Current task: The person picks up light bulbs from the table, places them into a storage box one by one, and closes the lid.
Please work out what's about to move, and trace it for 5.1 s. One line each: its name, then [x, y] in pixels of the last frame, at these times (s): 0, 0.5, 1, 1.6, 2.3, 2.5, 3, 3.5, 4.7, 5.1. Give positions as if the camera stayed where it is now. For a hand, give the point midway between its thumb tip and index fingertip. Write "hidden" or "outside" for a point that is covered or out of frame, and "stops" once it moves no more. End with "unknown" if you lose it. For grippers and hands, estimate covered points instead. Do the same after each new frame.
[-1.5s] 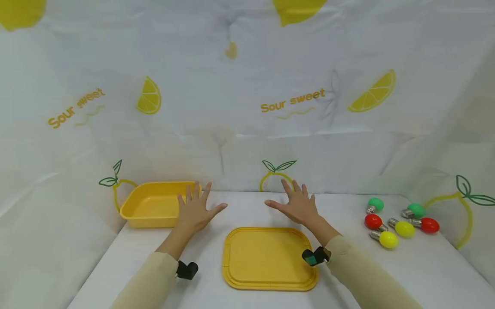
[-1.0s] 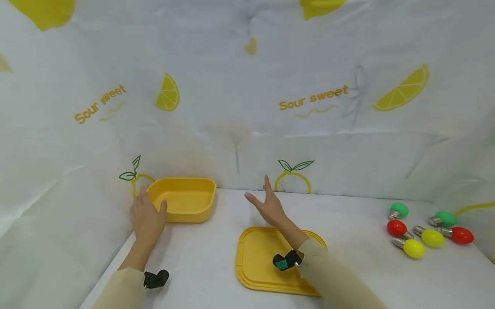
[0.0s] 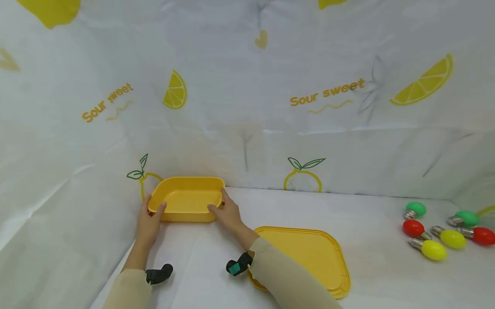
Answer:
yellow storage box: [186, 199] [201, 202] [222, 202] [258, 202] [293, 202] stops
left hand: [160, 199] [177, 200] [199, 200] [235, 199] [271, 199] stops
right hand: [221, 196] [237, 198] [258, 198] [296, 199] [337, 200] [336, 200] [341, 200] [368, 210] [423, 237] [422, 243]

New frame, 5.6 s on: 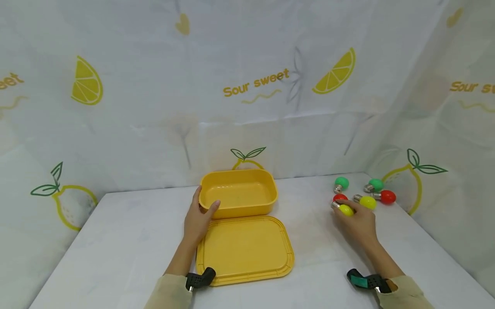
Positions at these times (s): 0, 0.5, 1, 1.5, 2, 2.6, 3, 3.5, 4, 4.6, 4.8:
yellow light bulb: [344, 209] [314, 193] [289, 183] [266, 183] [255, 182] [249, 185] [249, 186] [253, 184] stops
right hand: [343, 206] [313, 190] [287, 182] [265, 183] [255, 183] [249, 186] [250, 187] [259, 172] [306, 178] [333, 184] [339, 187]

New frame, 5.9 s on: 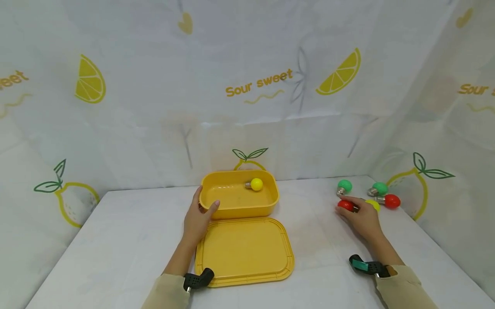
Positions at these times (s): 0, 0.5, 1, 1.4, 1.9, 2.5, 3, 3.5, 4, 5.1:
red light bulb: [346, 206] [339, 198] [314, 179] [288, 175] [269, 175] [256, 182] [254, 185] [253, 189] [251, 193] [253, 195]
right hand: [346, 203] [339, 195] [312, 178] [287, 175] [266, 176] [255, 184] [253, 189] [253, 194] [252, 196] [315, 188]

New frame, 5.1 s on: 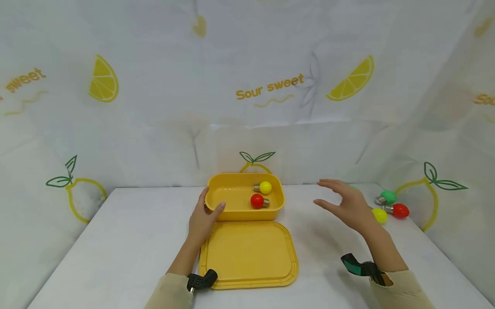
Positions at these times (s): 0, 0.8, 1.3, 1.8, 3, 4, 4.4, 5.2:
yellow light bulb: [379, 215] [379, 215] [379, 215] [375, 212] [356, 193] [285, 182] [271, 193] [265, 198]
right hand: [323, 193] [360, 194] [369, 203] [372, 207] [352, 186] [279, 180] [267, 193] [264, 200]

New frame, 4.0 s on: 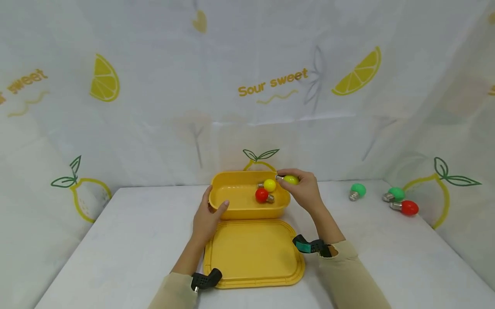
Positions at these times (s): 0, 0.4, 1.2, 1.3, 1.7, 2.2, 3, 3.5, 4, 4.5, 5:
yellow light bulb: [289, 179] [275, 192] [269, 196] [269, 197] [267, 198] [267, 198] [270, 205] stops
red light bulb: [407, 208] [407, 208] [407, 208] [407, 208] [407, 208] [407, 208] [407, 208] [407, 208] [407, 208] [401, 205] [394, 196]
right hand: [283, 177] [271, 191] [268, 198] [268, 199] [269, 200] [269, 199] [295, 180] [357, 183] [399, 196] [406, 206] [397, 194]

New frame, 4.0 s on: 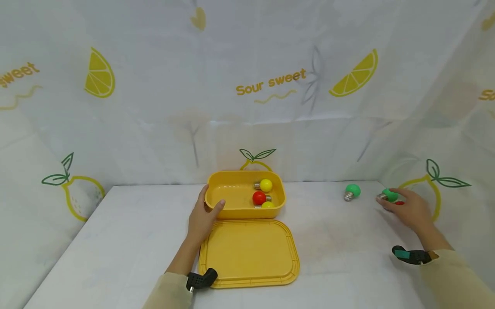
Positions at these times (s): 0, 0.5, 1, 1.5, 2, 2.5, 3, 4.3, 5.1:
red light bulb: [399, 203] [395, 205] [390, 196] [356, 167] [309, 165] [277, 173] [266, 182] [266, 189] [271, 196]
right hand: [393, 196] [400, 206] [391, 195] [356, 165] [308, 166] [276, 175] [266, 185] [264, 192] [315, 176]

